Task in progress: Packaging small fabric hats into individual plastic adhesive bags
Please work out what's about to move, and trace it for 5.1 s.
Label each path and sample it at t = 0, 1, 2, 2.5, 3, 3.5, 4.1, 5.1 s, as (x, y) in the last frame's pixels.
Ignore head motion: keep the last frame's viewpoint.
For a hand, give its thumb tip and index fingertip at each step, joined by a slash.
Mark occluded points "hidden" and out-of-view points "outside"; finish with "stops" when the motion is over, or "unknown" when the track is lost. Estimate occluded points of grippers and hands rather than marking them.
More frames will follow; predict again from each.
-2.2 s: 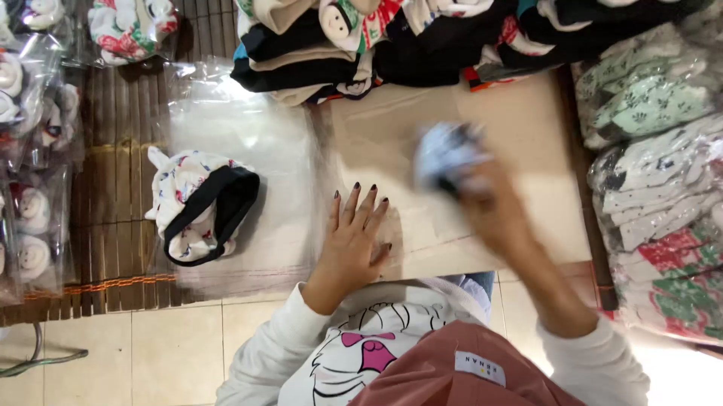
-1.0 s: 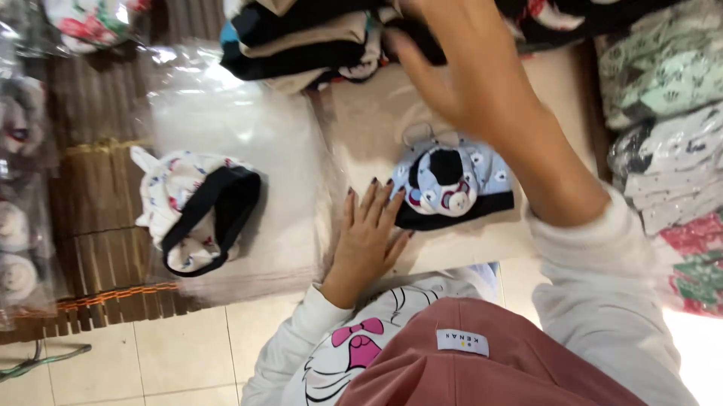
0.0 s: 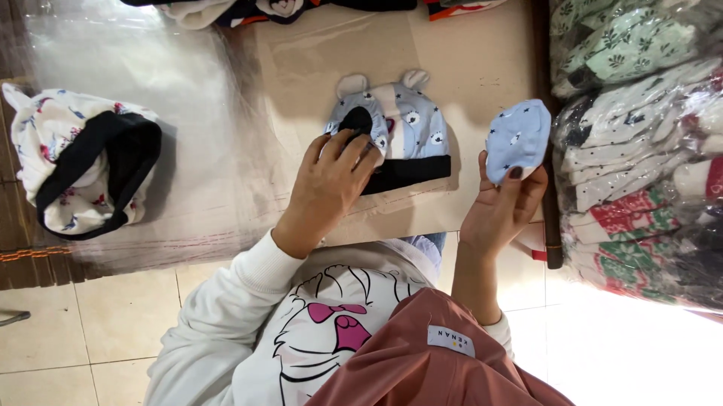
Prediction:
light blue baby hat with ears: (393, 138) (409, 115) (397, 122) (404, 122) (406, 123) (403, 116) (396, 124) (454, 97)
light blue baby bootie: (517, 140) (421, 157) (407, 174) (407, 174) (428, 172) (427, 169) (421, 176) hidden
light blue baby bootie: (361, 130) (374, 112) (440, 153) (410, 170) (381, 186) (376, 183) (381, 187) hidden
left hand: (375, 162)/(377, 147) (397, 142)/(396, 128) (379, 151)/(365, 145) (392, 154)/(382, 150) (371, 180)/(377, 148) (343, 197)/(378, 151) (348, 194)/(372, 161) (377, 211)/(371, 177)
right hand: (518, 172)/(531, 158) (433, 167)/(434, 155) (425, 179)/(446, 182) (357, 189)/(363, 182) (440, 183)/(433, 173) (432, 181)/(437, 159) (423, 128)/(461, 129) (459, 133)/(472, 121)

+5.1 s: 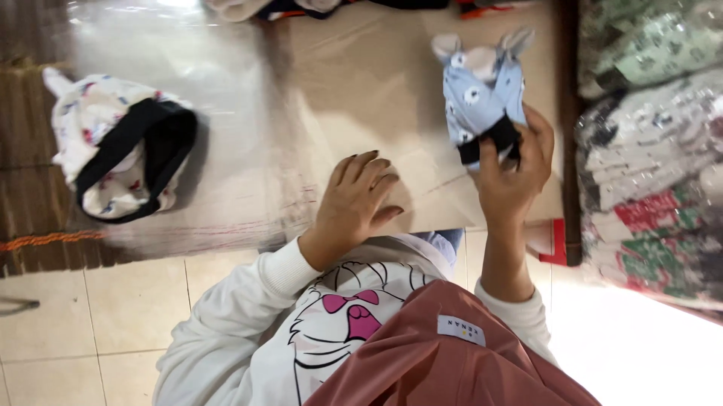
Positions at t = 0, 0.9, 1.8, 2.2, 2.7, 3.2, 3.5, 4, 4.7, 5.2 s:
light blue baby hat with ears: (483, 101) (509, 99) (509, 99) (500, 95) (503, 93) (506, 100) (537, 144) (525, 164) (448, 249) (434, 202)
light blue baby bootie: hidden (532, 149) (532, 149) (515, 149) (511, 149) hidden hidden hidden hidden hidden
clear plastic adhesive bag: (373, 118) (373, 118) (373, 118) (373, 118) (373, 118) (373, 118) (373, 118) (373, 118) (407, 132) (386, 123)
left hand: (400, 210)/(396, 177) outside unknown
right hand: (486, 136)/(500, 126) (285, 204)/(266, 192) (298, 257)/(284, 202) (527, 115)/(573, 106) (514, 114)/(546, 88) (492, 144)/(513, 114) (548, 187)/(578, 160) (534, 205)/(567, 190) (500, 279)/(508, 257) (458, 229)/(469, 206)

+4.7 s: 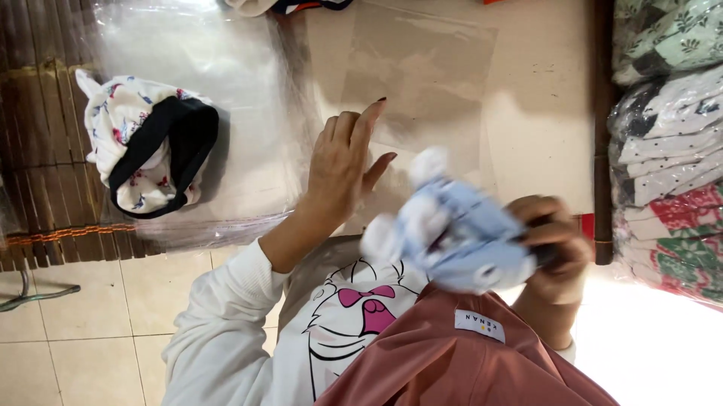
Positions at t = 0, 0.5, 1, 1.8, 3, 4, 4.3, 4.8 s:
light blue baby hat with ears: (458, 231) (443, 184) (460, 152) (416, 124) (413, 126) (416, 130) (419, 124) (460, 68)
light blue baby bootie: hidden hidden hidden hidden (439, 184) (435, 186) (439, 179) (489, 93)
light blue baby bootie: hidden hidden hidden hidden (391, 193) (388, 190) (393, 183) (446, 88)
clear plastic adhesive bag: (416, 113) (393, 103) (416, 95) (398, 102) (409, 107) (421, 111) (423, 104) (467, 77)
left hand: (389, 153)/(382, 101) (380, 147)/(395, 124) (417, 181)/(437, 171) (416, 188)/(428, 180) (375, 180)/(399, 164) (362, 187)/(366, 153) (365, 176)/(372, 147) (377, 22)/outside
right hand: (513, 263)/(522, 240) (470, 213)/(481, 188) (472, 190)/(489, 166) (426, 173)/(448, 134) (467, 172)/(459, 162) (459, 180)/(479, 164) (469, 167)/(476, 164) (574, 29)/(578, 39)

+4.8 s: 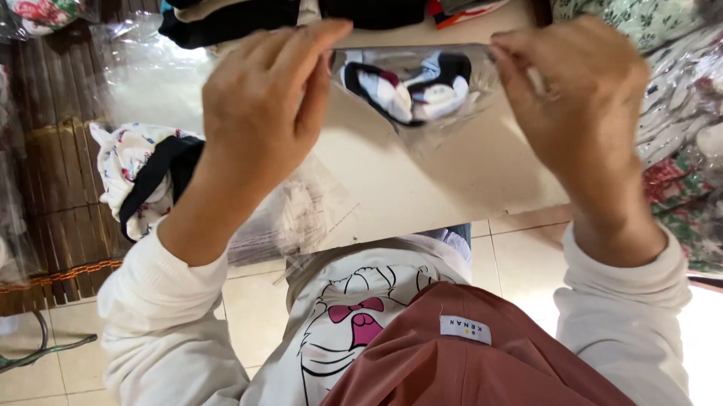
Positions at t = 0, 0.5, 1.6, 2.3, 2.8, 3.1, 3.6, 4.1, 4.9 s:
light blue baby hat with ears: (407, 83) (392, 118) (391, 131) (393, 120) (400, 106) (400, 122) stops
light blue baby bootie: (438, 101) (421, 166) (425, 172) (427, 158) (436, 138) (436, 162) hidden hidden hidden
light blue baby bootie: (393, 101) (377, 179) (377, 187) (379, 172) (385, 150) (393, 179) stops
clear plastic adhesive bag: (412, 90) (393, 146) (396, 148) (398, 138) (402, 116) (402, 128) stops
left hand: (322, 55)/(340, 28) (361, 166)/(367, 125) (326, 215)/(331, 203) (330, 197)/(334, 190) (333, 173)/(334, 170) (337, 193)/(337, 166) (394, 186)/(384, 138) stops
right hand: (497, 39)/(500, 47) (443, 167)/(446, 113) (483, 188)/(478, 176) (475, 183)/(471, 175) (485, 163)/(488, 158) (482, 179)/(479, 160) (408, 169)/(425, 120) (404, 177)/(422, 129) (403, 177)/(418, 131)

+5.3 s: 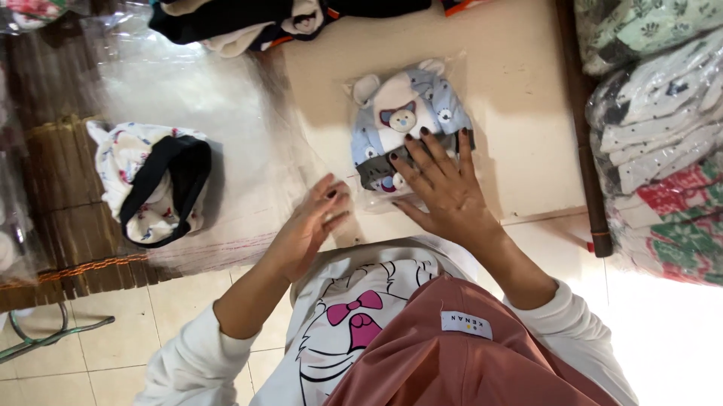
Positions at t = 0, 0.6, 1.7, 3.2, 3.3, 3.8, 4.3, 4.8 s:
light blue baby hat with ears: (409, 122) (412, 132) outside hidden hidden outside stops
light blue baby bootie: (390, 182) (394, 192) outside hidden hidden hidden hidden hidden
clear plastic adhesive bag: (410, 131) (415, 144) outside hidden hidden outside stops
white patterned hat with black brim: (152, 183) (152, 183) (152, 183) (159, 189) (158, 188) (142, 197) (149, 197) (149, 197)
clear plastic adhesive bag: hidden hidden hidden (216, 167) (217, 163) (296, 184) (390, 160) (391, 157)
left hand: (332, 192)/(331, 173) (375, 161)/(374, 165) outside (130, 198)/(122, 167) (128, 199)/(118, 167) (131, 203)/(114, 172) (381, 198)/(375, 157) (355, 185)/(375, 153)
right hand: (392, 200)/(392, 156) (407, 207)/(409, 180) (484, 176)/(489, 158) (256, 229)/(234, 198) (254, 220)/(241, 201) (313, 174)/(306, 167) (466, 150)/(456, 130) (464, 155)/(469, 123)

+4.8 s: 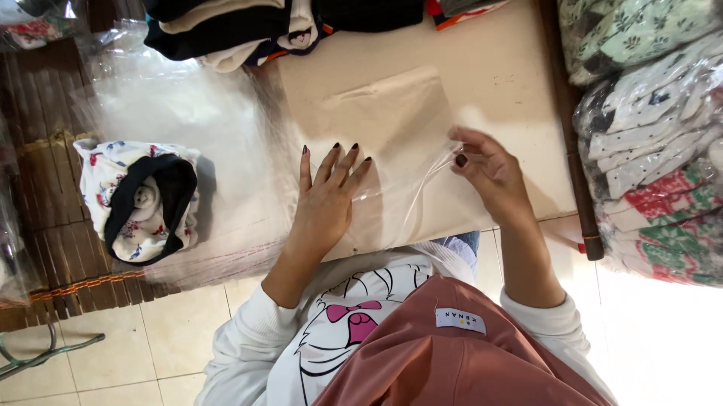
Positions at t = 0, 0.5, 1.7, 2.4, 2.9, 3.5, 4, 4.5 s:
clear plastic adhesive bag: (384, 164) (375, 146) (364, 149) stops
red and green patterned hat: outside outside outside (315, 79) (380, 156) (374, 156) (371, 151) (372, 140)
red and green patterned bootie: hidden hidden hidden hidden (382, 166) (464, 132) (483, 143) (379, 183)
red and green patterned bootie: hidden hidden hidden hidden (360, 168) (367, 168) (365, 148) (360, 136)
left hand: (349, 192)/(368, 161) (375, 198)/(371, 159) (377, 209)/(358, 163) (377, 197)/(360, 152) (346, 198)/(345, 157) (373, 207)/(372, 168) (361, 178)/(361, 152) (358, 159)/(351, 132)
right hand: (453, 161)/(457, 130) (458, 150)/(464, 147) outside unknown

